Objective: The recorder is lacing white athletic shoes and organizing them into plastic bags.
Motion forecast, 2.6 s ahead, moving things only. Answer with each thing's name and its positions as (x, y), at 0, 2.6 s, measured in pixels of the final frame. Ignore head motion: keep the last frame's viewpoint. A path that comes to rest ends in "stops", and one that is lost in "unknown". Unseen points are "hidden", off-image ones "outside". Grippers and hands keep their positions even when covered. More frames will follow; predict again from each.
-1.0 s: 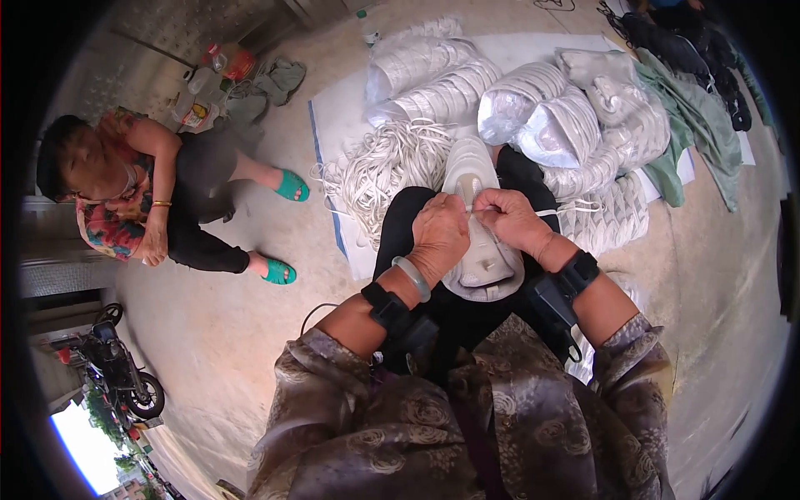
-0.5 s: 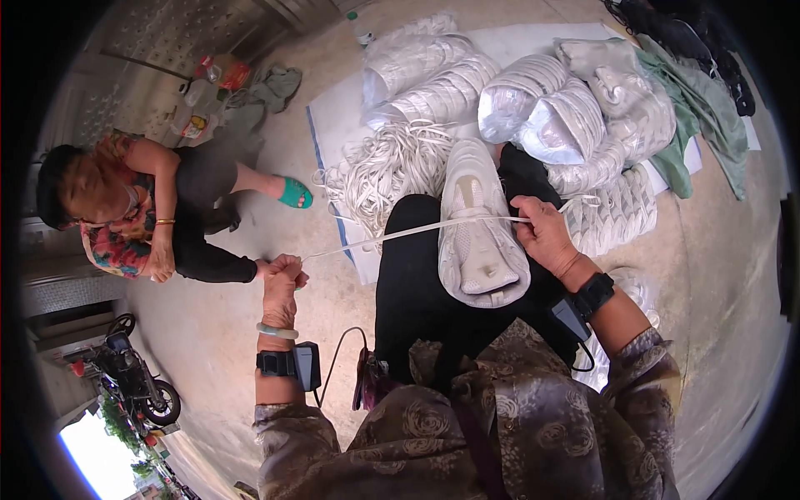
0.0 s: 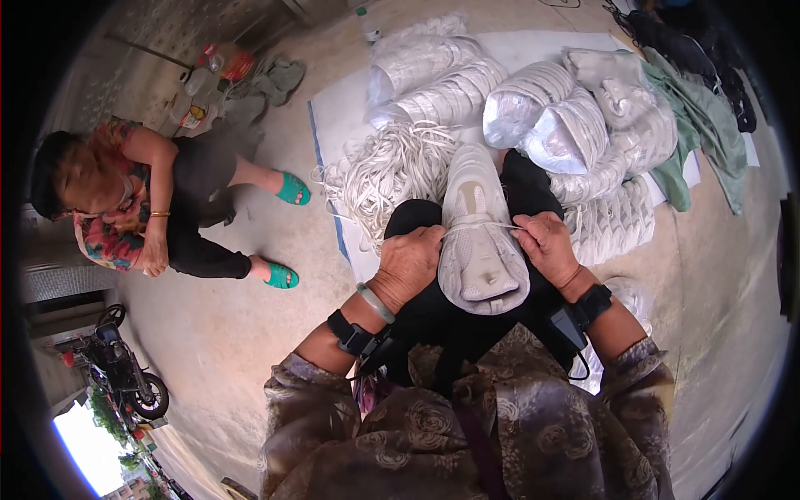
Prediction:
white shoelace: (479, 225) (495, 228)

